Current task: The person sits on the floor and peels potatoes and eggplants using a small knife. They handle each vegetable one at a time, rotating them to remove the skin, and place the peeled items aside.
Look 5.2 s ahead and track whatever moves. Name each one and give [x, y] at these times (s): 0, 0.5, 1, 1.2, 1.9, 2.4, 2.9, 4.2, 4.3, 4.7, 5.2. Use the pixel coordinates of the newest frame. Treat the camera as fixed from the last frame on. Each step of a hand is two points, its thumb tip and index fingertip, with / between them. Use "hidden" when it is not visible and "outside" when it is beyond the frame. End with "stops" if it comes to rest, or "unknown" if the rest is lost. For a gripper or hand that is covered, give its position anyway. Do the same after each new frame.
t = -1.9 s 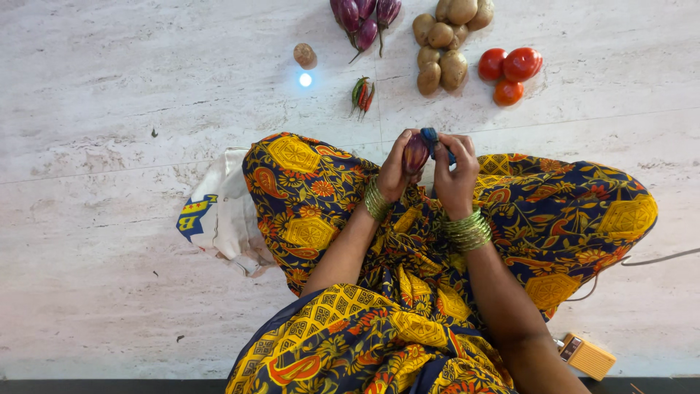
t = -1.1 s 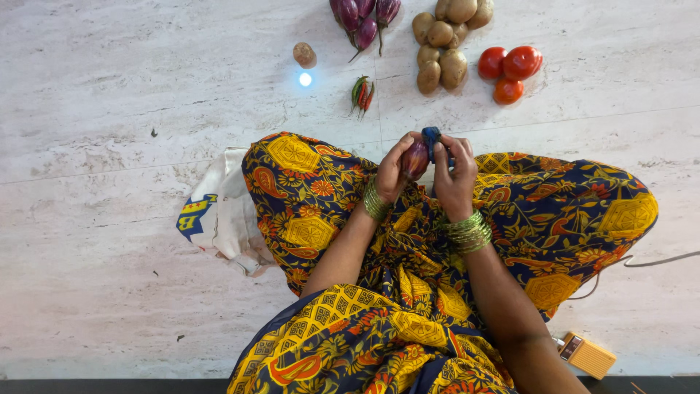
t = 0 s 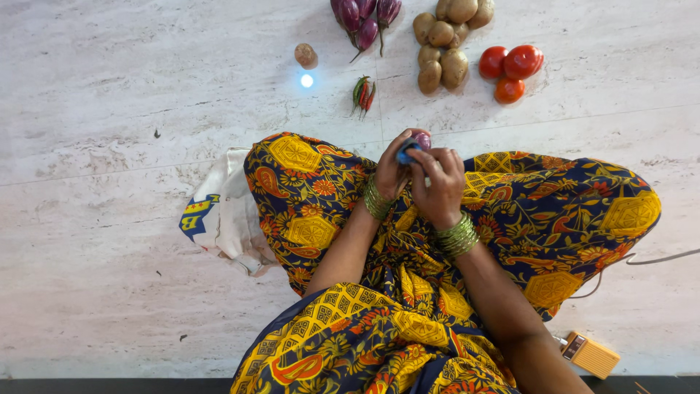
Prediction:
small purple eggplant with orange patch: [421, 144] [412, 141] [414, 158] [406, 155] [410, 155] [420, 155] [421, 149] [428, 148] [419, 144] [415, 154] [410, 140]
small dark blue cloth: [407, 151] [409, 155] [436, 144] [414, 152] [423, 149] [431, 143] [425, 144] [441, 135] [437, 137] [421, 140] [445, 138]
left hand: [404, 132]/[425, 136] [399, 128]/[417, 135] [409, 133]/[419, 139] [403, 132]/[414, 139] [402, 135]/[417, 135] [416, 128]/[427, 148] [410, 130]/[427, 136] [412, 132]/[431, 139] [407, 128]/[428, 140] [401, 129]/[431, 136] [395, 132]/[420, 122]
right hand: [416, 163]/[413, 151] [414, 167]/[414, 154] [431, 149]/[433, 138] [417, 164]/[416, 153] [423, 157]/[422, 146] [434, 148]/[434, 136] [431, 151]/[431, 141] [442, 143]/[440, 133] [435, 146]/[435, 137] [428, 146]/[426, 137] [472, 132]/[448, 135]

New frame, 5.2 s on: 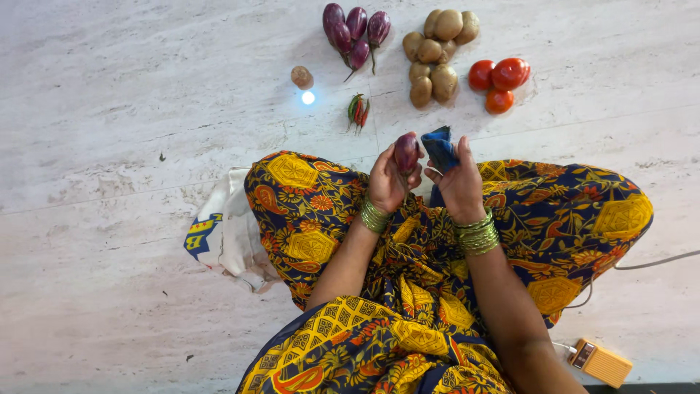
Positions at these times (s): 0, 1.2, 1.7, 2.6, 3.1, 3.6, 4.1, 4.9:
small purple eggplant with orange patch: [406, 152] [406, 166] [416, 160] [406, 159] [410, 152] [414, 153] [401, 151] [417, 156]
small dark blue cloth: [440, 149] [433, 163] [432, 146] [423, 159] [412, 162] [406, 171] [402, 165] [446, 147]
left hand: [391, 145]/[414, 135] [407, 154]/[418, 151] [403, 148]/[422, 139] [394, 142]/[412, 146] [393, 140]/[417, 134] [398, 143]/[421, 139] [380, 138]/[407, 139] [406, 151]/[420, 137]
right hand: [465, 141]/[442, 146] [434, 155]/[432, 154] [440, 149]/[438, 133] [426, 162]/[424, 148] [421, 172]/[409, 161] [412, 184]/[397, 169] [415, 177]/[404, 162] [448, 150]/[454, 136]

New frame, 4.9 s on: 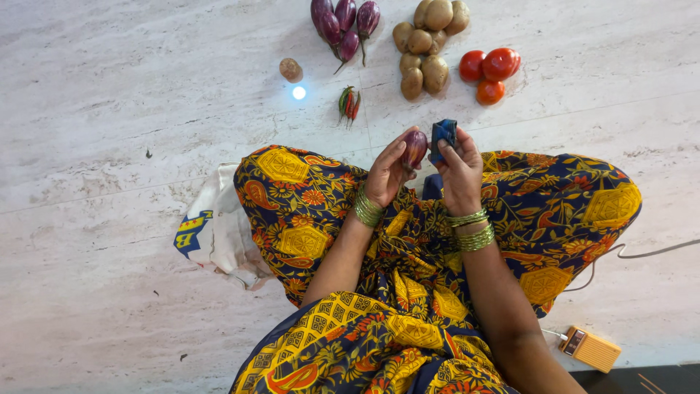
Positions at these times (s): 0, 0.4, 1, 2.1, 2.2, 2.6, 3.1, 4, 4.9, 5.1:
small purple eggplant with orange patch: [413, 149] [418, 145] [413, 148] [416, 152] [421, 153] [418, 147] [421, 153] [400, 135] [414, 139] [407, 143]
small dark blue cloth: [443, 140] [450, 141] [445, 143] [430, 146] [439, 143] [410, 152] [437, 141] [446, 143] [413, 145] [388, 158]
left hand: [402, 144]/[416, 130] [424, 162]/[416, 131] [425, 163]/[406, 130] [426, 162]/[420, 134] [427, 163]/[422, 137] [423, 164]/[420, 136] [424, 163]/[419, 131] [407, 147]/[392, 127] [397, 132]/[417, 132] [392, 133]/[411, 134]
right hand: [445, 143]/[450, 129] [445, 143]/[448, 132] [448, 141]/[450, 133] [438, 153]/[434, 141] [440, 147]/[440, 135] [418, 168]/[405, 157] [441, 151]/[438, 139] [449, 148]/[450, 139] [422, 156]/[415, 142] [399, 170]/[390, 156]

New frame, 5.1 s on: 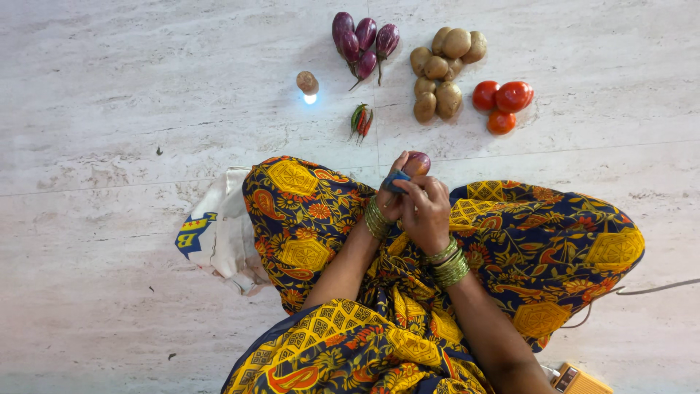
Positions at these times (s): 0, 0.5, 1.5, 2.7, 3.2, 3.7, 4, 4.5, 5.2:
small dark blue cloth: [397, 182] [428, 164] [420, 172] [423, 170] [405, 181] [433, 167] [404, 182] [431, 168] [430, 167]
left hand: [402, 154]/[420, 156] [409, 156]/[411, 186] [398, 154]/[412, 176] [412, 159]/[419, 186] [396, 155]/[408, 168] [409, 160]/[421, 185] [392, 154]/[410, 168] [406, 157]/[418, 184] [405, 160]/[422, 172]
right hand: [408, 194]/[400, 180] [434, 172]/[431, 160] [426, 185]/[423, 172] [433, 182]/[428, 171] [416, 192]/[410, 180] [439, 176]/[436, 166] [416, 193]/[410, 181] [434, 178]/[434, 168] [434, 178]/[433, 166]

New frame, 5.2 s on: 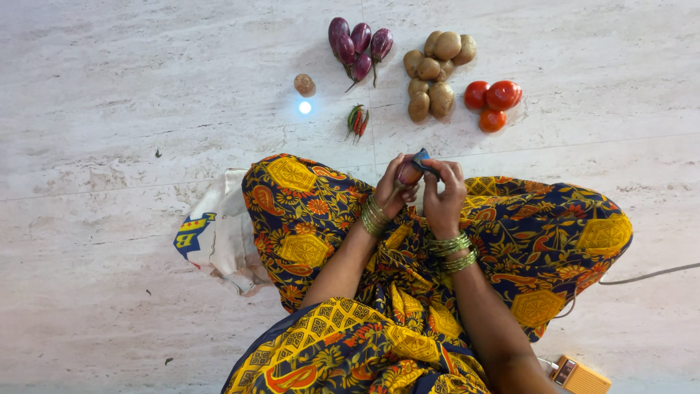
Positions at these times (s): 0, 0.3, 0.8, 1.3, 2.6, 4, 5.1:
small purple eggplant with orange patch: [409, 172] [404, 167] [408, 178] [413, 175] [413, 173] [374, 32] [368, 37]
small dark blue cloth: [423, 161] [392, 180] [420, 163] [422, 165] [424, 163] [443, 158] [443, 158]
left hand: [399, 157]/[416, 169] [394, 155]/[413, 164] [404, 154]/[412, 179] [404, 155]/[413, 177] [405, 152]/[418, 166] [385, 46]/[370, 18] [403, 183]/[362, 122]
right hand: [428, 172]/[426, 160] [402, 191]/[395, 180] [428, 174]/[425, 163] [427, 172]/[423, 163] [430, 171]/[428, 161] [445, 167]/[445, 156] [444, 162]/[446, 154]

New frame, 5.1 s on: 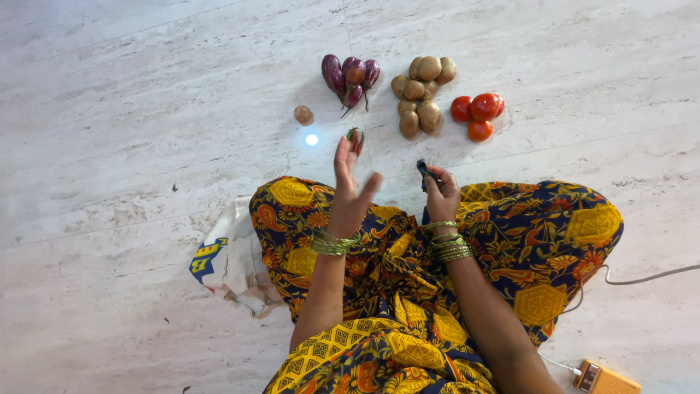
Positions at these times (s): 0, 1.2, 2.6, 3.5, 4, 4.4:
small dark blue cloth: [425, 172] [422, 177] [423, 160] [425, 158] [426, 158] [426, 166]
white printed bag: [231, 259] [231, 259] [234, 247] [229, 252] [234, 246] [175, 266]
left hand: [373, 180]/[338, 134] [246, 226]/[198, 231] [242, 235]/[203, 232] [190, 249]/[187, 240] [214, 248]/[204, 235] [84, 242]/[76, 232]

